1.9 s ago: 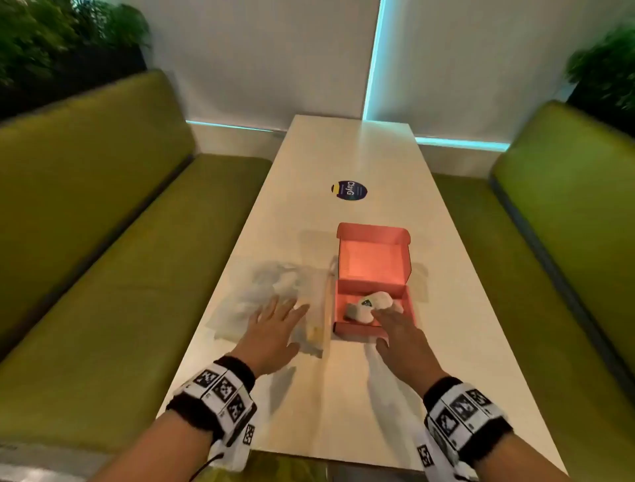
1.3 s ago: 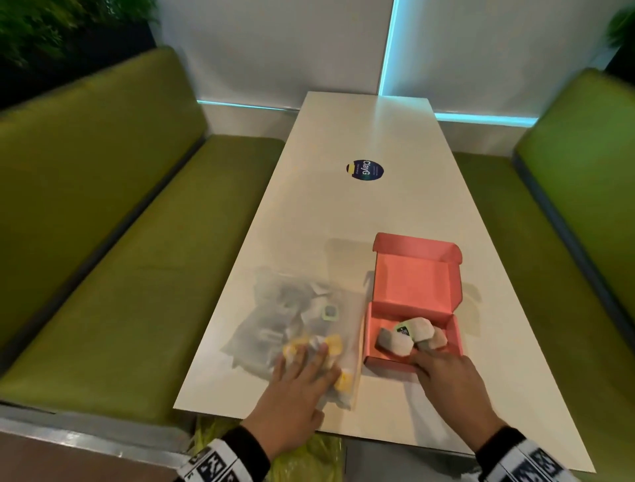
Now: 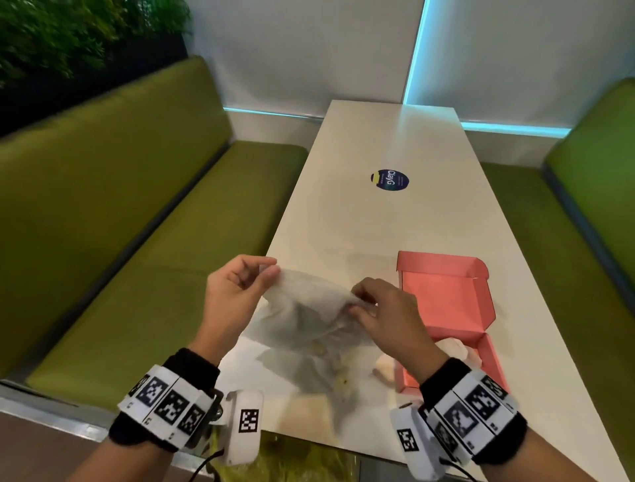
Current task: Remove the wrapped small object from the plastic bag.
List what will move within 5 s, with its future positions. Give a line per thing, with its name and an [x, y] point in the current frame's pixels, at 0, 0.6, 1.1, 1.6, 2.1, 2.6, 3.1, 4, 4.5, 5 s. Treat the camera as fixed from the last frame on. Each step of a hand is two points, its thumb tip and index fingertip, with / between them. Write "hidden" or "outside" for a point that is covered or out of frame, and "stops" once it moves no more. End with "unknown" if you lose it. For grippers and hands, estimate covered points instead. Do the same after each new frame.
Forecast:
translucent plastic bag: [306, 320] [291, 340] [279, 310] [316, 326] [313, 353] [332, 340] [328, 358] [308, 313] [302, 319] [302, 319]
bunch of tea bags: [313, 338] [300, 334] [289, 331] [318, 311] [313, 339] [303, 345] [322, 348] [393, 293] [381, 314] [350, 337]
left hand: [275, 267]/[275, 263] [287, 281]/[288, 283] [198, 256]/[203, 260] [269, 322]/[280, 323] [292, 328]/[286, 323] [287, 383]/[317, 321] [326, 367]/[318, 296] [308, 321]/[295, 267] [356, 340]/[353, 349] [373, 305]/[371, 289]
right hand: [347, 307]/[349, 298] [284, 290]/[291, 289] [367, 295]/[372, 298] [383, 288]/[382, 288] [348, 364]/[333, 351] [312, 368]/[300, 341] [341, 352]/[333, 352] [409, 289]/[419, 291] [397, 312]/[403, 307] [353, 330]/[343, 310]

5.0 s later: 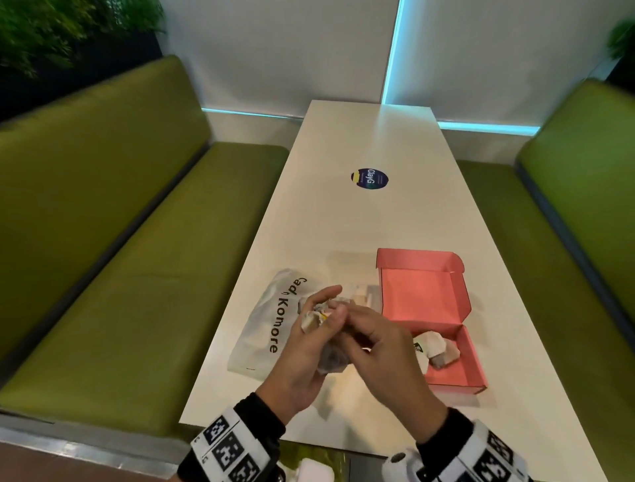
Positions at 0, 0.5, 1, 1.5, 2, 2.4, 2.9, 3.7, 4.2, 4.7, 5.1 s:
bunch of tea bags: [327, 335] [340, 339] [330, 337] [336, 347] [336, 345] [333, 346] [332, 342] [333, 331] [330, 333] [337, 344] [335, 342]
tea bag with yellow tag: hidden [362, 331] [371, 338] [371, 333] [378, 333] [381, 333] [372, 330] [381, 336] stops
left hand: [348, 302]/[348, 287] [354, 336]/[361, 300] [357, 329]/[353, 297] [365, 321]/[360, 337] [370, 326]/[358, 342] [363, 332]/[362, 341] [358, 331]/[352, 338] [368, 341]/[363, 342] [357, 341]/[350, 344] [363, 347]/[356, 349] [359, 345]/[356, 347]
right hand: [331, 327]/[320, 308] [372, 318]/[377, 305] [371, 343]/[376, 307] [368, 343]/[382, 334] [381, 340]/[373, 332] [381, 336]/[383, 337] [374, 343]/[379, 340] [371, 347]/[377, 334] [377, 342]/[382, 340] [381, 331]/[385, 331] [382, 336]/[386, 333]

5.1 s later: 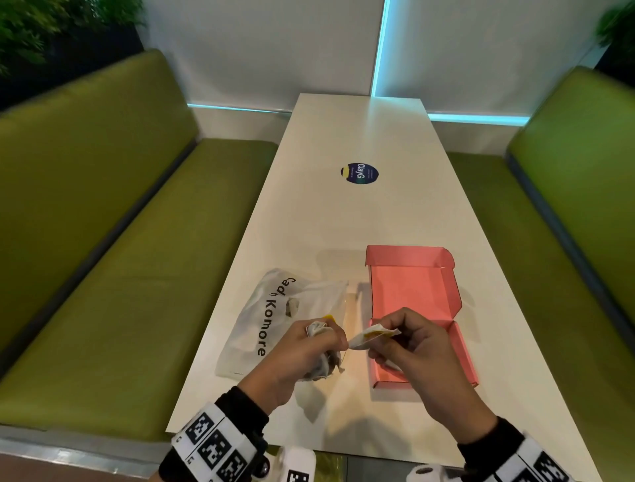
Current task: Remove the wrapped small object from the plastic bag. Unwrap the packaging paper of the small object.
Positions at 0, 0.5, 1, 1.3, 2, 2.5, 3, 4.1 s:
pink cardboard box: [416, 314] [416, 314] [416, 314] [416, 314] [416, 314] [416, 314] [417, 338] [415, 337]
bunch of tea bags: [321, 347] [328, 352] [337, 341] [339, 343] [360, 339] [377, 374] [361, 393] [364, 393]
tea bag with yellow tag: [371, 337] [368, 338] [372, 331] [386, 340] [412, 319] [446, 362] [447, 377] [415, 358]
left hand: [346, 349]/[344, 350] [351, 356]/[346, 357] [377, 363]/[349, 364] [379, 373]/[370, 356] [396, 356]/[389, 347] [385, 393]/[392, 373] [369, 405]/[370, 397] [370, 402]/[371, 397]
right hand: [370, 338]/[374, 335] [363, 337]/[377, 335] [369, 334]/[379, 332] [384, 340]/[392, 336] [416, 316]/[418, 317] [459, 356]/[443, 354] [447, 367]/[445, 374] [415, 358]/[414, 348]

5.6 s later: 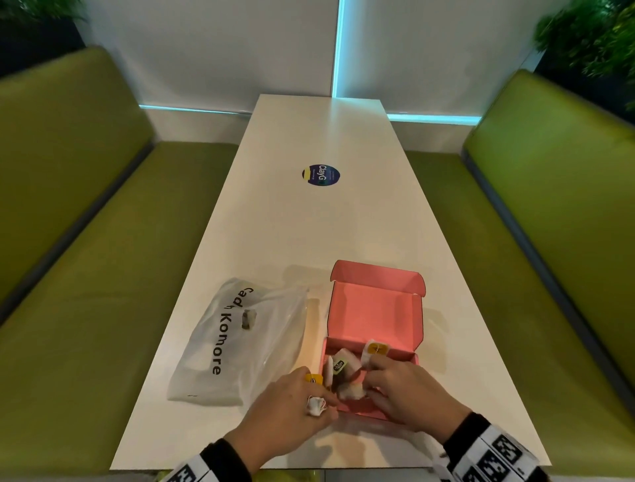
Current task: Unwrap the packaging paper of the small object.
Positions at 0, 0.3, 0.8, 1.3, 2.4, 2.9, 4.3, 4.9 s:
bunch of tea bags: [316, 397] [324, 387] [331, 384] [331, 364] [316, 391] [316, 395] [313, 379] [310, 382]
tea bag with green tag: [344, 365] [344, 365] [344, 365] [344, 365] [349, 368] [335, 354] [334, 344] [334, 344]
tea bag with green tag: [353, 389] [368, 389] [363, 395] [381, 398] [362, 405] stops
left hand: [345, 406]/[346, 395] [354, 391]/[350, 371] [359, 389]/[350, 379] [360, 370]/[347, 337] [347, 425]/[345, 376] [336, 406]/[330, 392] [334, 394]/[327, 354] [336, 394]/[326, 354]
right hand: [364, 388]/[364, 388] [373, 376]/[376, 385] [364, 408]/[361, 380] [386, 392]/[388, 394] [354, 378]/[355, 376] [358, 392]/[340, 357] [340, 351]/[343, 350] [382, 385]/[387, 382]

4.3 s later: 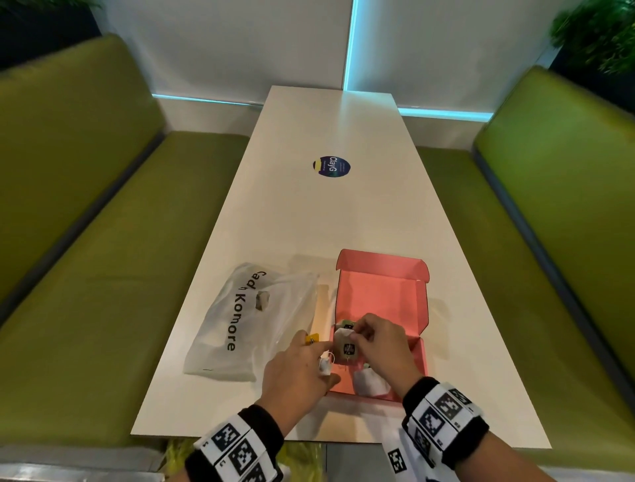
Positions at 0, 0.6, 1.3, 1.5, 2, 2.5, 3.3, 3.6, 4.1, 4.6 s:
bunch of tea bags: [323, 358] [321, 360] [320, 359] [337, 364] [331, 345] [326, 352] [326, 369] [329, 367] [347, 342] [337, 333]
tea bag with green tag: [370, 382] [370, 382] [377, 374] [364, 364] [360, 355] [353, 354] [363, 382] [374, 387] [367, 358] [367, 341]
left hand: [343, 372]/[337, 336] [345, 372]/[336, 336] [352, 375]/[339, 334] [374, 399]/[356, 359] [354, 354]/[347, 367] [358, 370]/[343, 359] [347, 381]/[344, 366] [353, 381]/[347, 364] [378, 367]/[382, 324] [372, 346]/[353, 348]
right hand: [349, 333]/[352, 332] [390, 367]/[394, 365] [382, 369]/[390, 363] [368, 364]/[381, 355] [366, 337]/[365, 331] [355, 345]/[359, 343] [389, 375]/[373, 370] [374, 383]/[371, 380] [373, 358]/[371, 354] [367, 354]/[371, 349]

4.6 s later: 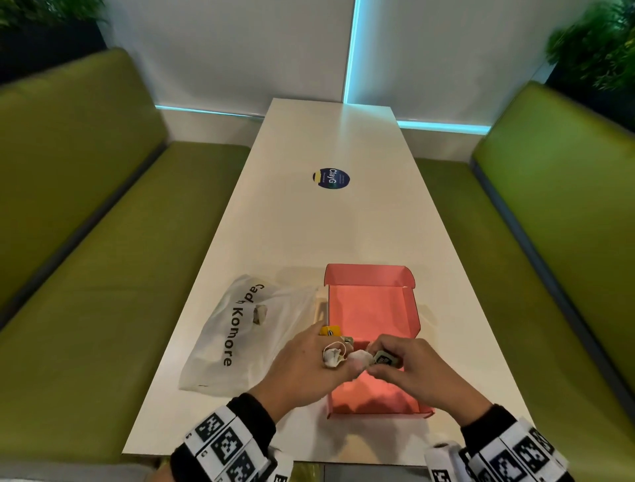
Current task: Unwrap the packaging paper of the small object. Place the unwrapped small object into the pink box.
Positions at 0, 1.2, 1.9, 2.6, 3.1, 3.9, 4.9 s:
bunch of tea bags: [334, 350] [293, 316] [286, 321] [300, 329] [311, 339] [303, 334] [315, 351]
tea bag with green tag: [365, 359] [326, 322] [318, 317] [346, 336] [350, 355] [349, 350] [349, 362]
left hand: [370, 365]/[351, 366] [319, 307]/[320, 319] [310, 310]/[318, 320] [345, 331]/[342, 334] [345, 333]/[342, 349] [327, 319]/[332, 335] [344, 347]/[340, 363]
right hand: [365, 371]/[369, 367] [401, 382]/[398, 372] [398, 358]/[410, 366] [349, 350]/[342, 371] [363, 314]/[364, 301] [356, 343]/[357, 340] [350, 353]/[344, 334]

